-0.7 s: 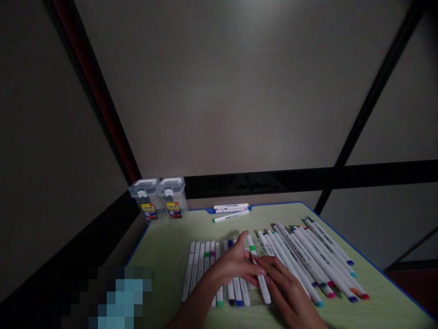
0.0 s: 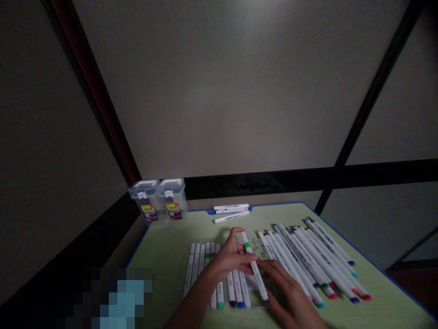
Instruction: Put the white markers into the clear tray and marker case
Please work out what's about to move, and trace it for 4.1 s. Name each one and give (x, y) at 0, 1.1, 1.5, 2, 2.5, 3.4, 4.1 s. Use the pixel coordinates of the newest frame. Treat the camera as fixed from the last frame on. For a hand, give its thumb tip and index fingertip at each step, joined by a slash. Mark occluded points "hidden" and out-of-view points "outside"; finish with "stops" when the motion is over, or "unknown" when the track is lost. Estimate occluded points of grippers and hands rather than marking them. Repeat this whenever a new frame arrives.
left hand: (261, 259)/(247, 236) (254, 248)/(242, 233) (246, 244)/(240, 237) (246, 254)/(244, 235) (250, 263)/(245, 239) (250, 268)/(245, 241) (250, 269)/(244, 239)
right hand: (266, 289)/(251, 263) (260, 300)/(246, 281) (258, 307)/(245, 286) (256, 305)/(245, 283) (256, 304)/(245, 283) (256, 305)/(245, 284) (262, 306)/(245, 281)

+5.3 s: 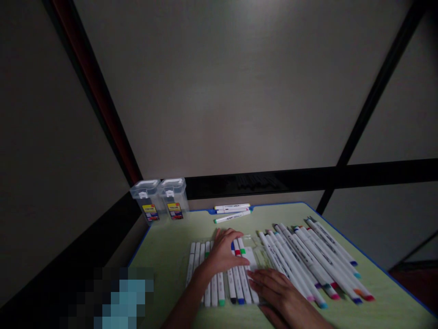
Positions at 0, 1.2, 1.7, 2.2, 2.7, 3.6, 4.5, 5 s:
left hand: (251, 269)/(246, 239) (249, 269)/(245, 240) (250, 270)/(246, 242) (249, 268)/(246, 241) (231, 232)/(235, 224) (236, 232)/(229, 218) (227, 230)/(229, 224) (224, 230)/(227, 231)

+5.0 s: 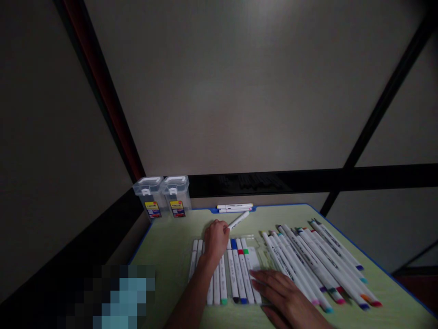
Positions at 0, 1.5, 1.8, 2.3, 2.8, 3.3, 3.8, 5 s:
white marker with green ends: (235, 223) (235, 225) (236, 227) (234, 222) (232, 221) (238, 227) (240, 240) (249, 249)
left hand: (227, 229)/(229, 230) (230, 230)/(229, 233) (230, 230)/(229, 234) (227, 227)/(229, 227) (221, 219)/(223, 221) (221, 213)/(215, 218) (225, 214)/(219, 221) (239, 223)/(233, 219)
right hand: (266, 306)/(249, 285) (268, 307)/(249, 286) (268, 306)/(249, 286) (267, 305)/(248, 286) (268, 307)/(248, 287) (269, 307)/(250, 286) (268, 306)/(249, 286) (266, 304)/(250, 294)

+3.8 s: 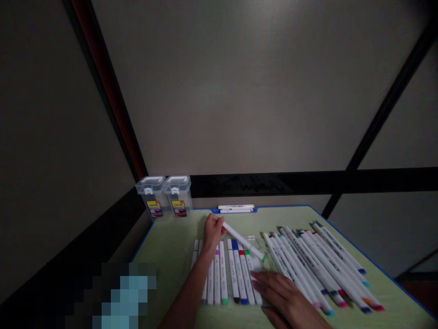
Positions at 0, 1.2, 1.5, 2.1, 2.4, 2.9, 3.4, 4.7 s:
white marker with green ends: (242, 240) (250, 249) (256, 254) (257, 257) (257, 259) (259, 262) (259, 264) (256, 265)
left hand: (227, 215)/(220, 222) (241, 223)/(234, 220) (249, 227)/(241, 223) (253, 231)/(244, 225) (254, 232)/(245, 226) (255, 234)/(247, 226) (251, 236)/(249, 228) (250, 238)/(248, 231)
right hand: (269, 307)/(250, 287) (267, 305)/(251, 294) (275, 303)/(269, 313) (277, 302)/(272, 311) (275, 300)/(262, 289) (273, 304)/(259, 277) (269, 305)/(255, 277) (266, 303)/(252, 280)

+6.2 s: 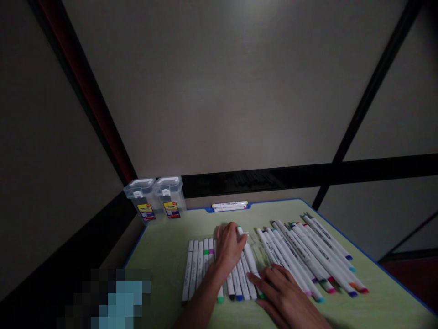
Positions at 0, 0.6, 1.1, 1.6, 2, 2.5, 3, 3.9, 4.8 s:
white marker with green ends: (250, 260) (250, 260) (252, 261) (254, 258) (259, 252) (276, 246) (279, 245) (276, 244) (275, 243)
clear plastic marker tray: (226, 269) (226, 269) (226, 269) (226, 269) (226, 269) (226, 269) (226, 269) (226, 269) (223, 261)
left hand: (243, 235)/(241, 231) (241, 234)/(239, 229) (242, 232)/(240, 229) (242, 230)/(242, 226) (242, 230)/(242, 226) (242, 234)/(242, 232) (242, 235)/(242, 233) (242, 236)/(243, 235) (232, 216)/(224, 205)
right hand: (259, 299)/(247, 278) (259, 298)/(247, 278) (261, 298)/(247, 276) (264, 290)/(250, 270) (266, 283)/(259, 268) (279, 269)/(271, 263) (285, 270)/(277, 263) (279, 270)/(277, 271) (263, 291)/(264, 294)

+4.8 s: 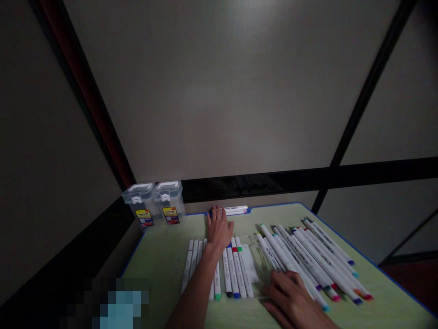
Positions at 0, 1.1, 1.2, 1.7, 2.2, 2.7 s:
clear plastic marker tray: (224, 268) (223, 257) (223, 257) (223, 256) (223, 253) (224, 251)
right hand: (267, 300)/(268, 304) (268, 300)/(260, 289) (269, 300)/(260, 289) (268, 298)/(261, 291) (267, 298)/(256, 282) (268, 298)/(257, 281)

